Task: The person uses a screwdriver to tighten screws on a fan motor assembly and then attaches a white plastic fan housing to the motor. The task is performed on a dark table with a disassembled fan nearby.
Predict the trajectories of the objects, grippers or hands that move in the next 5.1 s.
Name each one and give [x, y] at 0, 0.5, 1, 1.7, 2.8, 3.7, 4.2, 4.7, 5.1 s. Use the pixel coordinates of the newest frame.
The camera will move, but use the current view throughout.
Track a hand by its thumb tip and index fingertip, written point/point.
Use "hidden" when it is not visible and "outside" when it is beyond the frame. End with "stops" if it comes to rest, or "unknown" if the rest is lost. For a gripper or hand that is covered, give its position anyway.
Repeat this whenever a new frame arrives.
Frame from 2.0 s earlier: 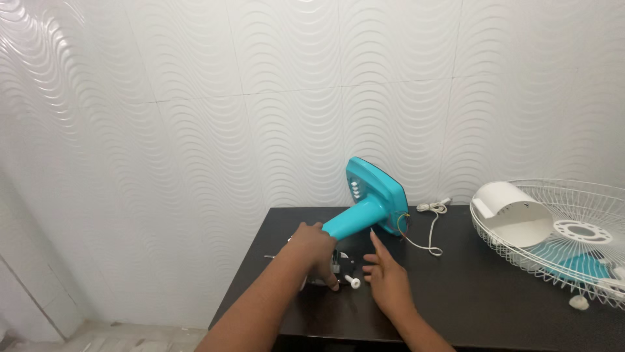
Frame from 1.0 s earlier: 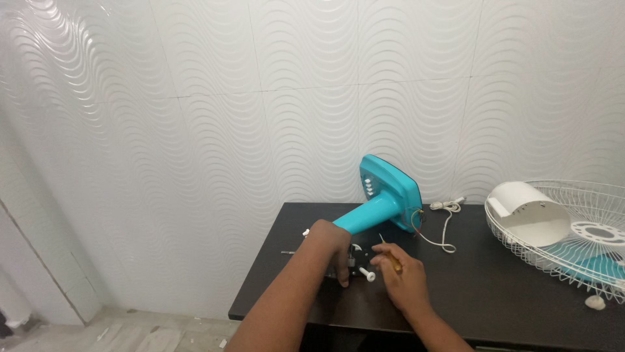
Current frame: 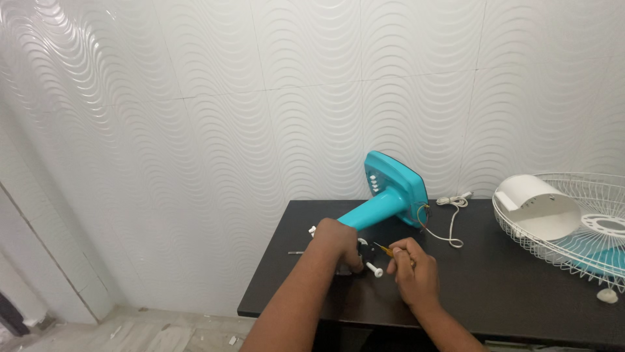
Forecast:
yellow-handled screwdriver: [393, 253] [392, 257] [390, 257] [389, 259] [387, 265] [391, 261] [385, 260] stops
right hand: [398, 248]/[388, 251] [400, 250]/[390, 257] [399, 252]/[389, 257] [392, 259]/[392, 255] [382, 265]/[385, 261] [387, 258]/[390, 259] [384, 262]/[385, 257] [380, 266]/[386, 266] [384, 263]/[386, 262]

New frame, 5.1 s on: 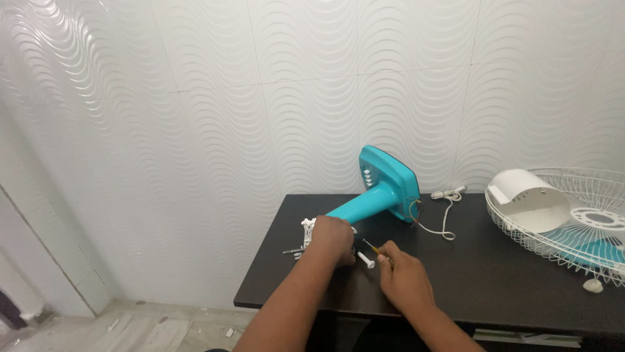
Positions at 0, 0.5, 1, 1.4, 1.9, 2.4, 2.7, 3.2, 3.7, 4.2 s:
yellow-handled screwdriver: [379, 253] [377, 253] [375, 252] [378, 254] [372, 263] [368, 269] [365, 267] stops
left hand: [348, 259]/[341, 243] [348, 258]/[344, 241] [348, 258]/[344, 239] [349, 258]/[343, 237] [353, 258]/[338, 240] [354, 241]/[340, 232] stops
right hand: [380, 256]/[382, 255] [377, 257]/[383, 257] [377, 255]/[381, 259] [380, 258]/[382, 259] [372, 265]/[370, 260] [365, 270]/[374, 266] [364, 269]/[371, 269] stops

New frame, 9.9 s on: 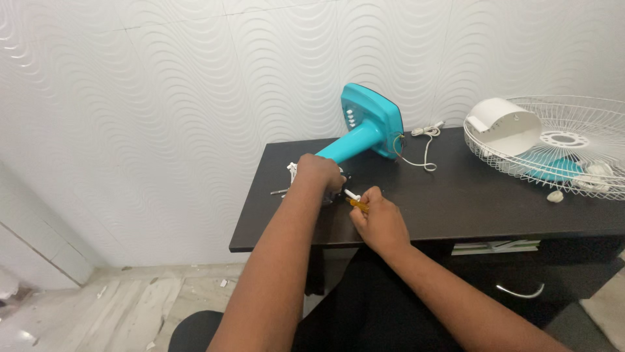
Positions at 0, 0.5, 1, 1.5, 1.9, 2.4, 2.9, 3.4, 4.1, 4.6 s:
right hand: [356, 210]/[367, 203] [355, 203]/[366, 211] [360, 213]/[366, 209] [353, 207]/[363, 223] [356, 215]/[367, 218] [350, 217]/[364, 210] [354, 208]/[358, 213] [356, 215]/[363, 208] [356, 216]/[362, 207] [353, 208]/[360, 217]

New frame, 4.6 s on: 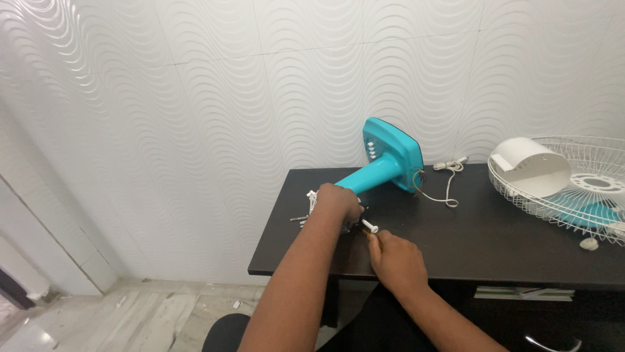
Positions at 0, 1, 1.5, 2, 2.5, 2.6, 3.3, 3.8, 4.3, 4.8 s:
right hand: [371, 236]/[377, 246] [372, 244]/[382, 232] [369, 236]/[379, 240] [374, 242]/[382, 234] [370, 239]/[379, 233] [369, 239]/[378, 235] [366, 241]/[377, 235] [363, 241]/[377, 239] [366, 242]/[376, 248] [363, 251]/[375, 241]

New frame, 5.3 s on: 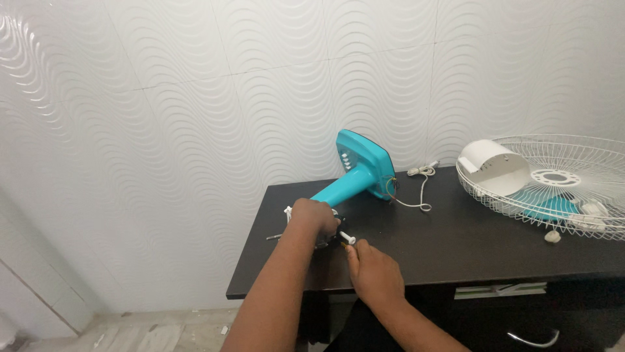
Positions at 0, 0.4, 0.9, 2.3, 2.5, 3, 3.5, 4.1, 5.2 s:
right hand: [349, 250]/[358, 259] [351, 263]/[358, 251] [345, 254]/[355, 259] [348, 259]/[356, 254] [346, 260]/[354, 251] [347, 261]/[356, 256] [349, 263]/[358, 256] [345, 254]/[354, 260] [341, 262]/[355, 256]

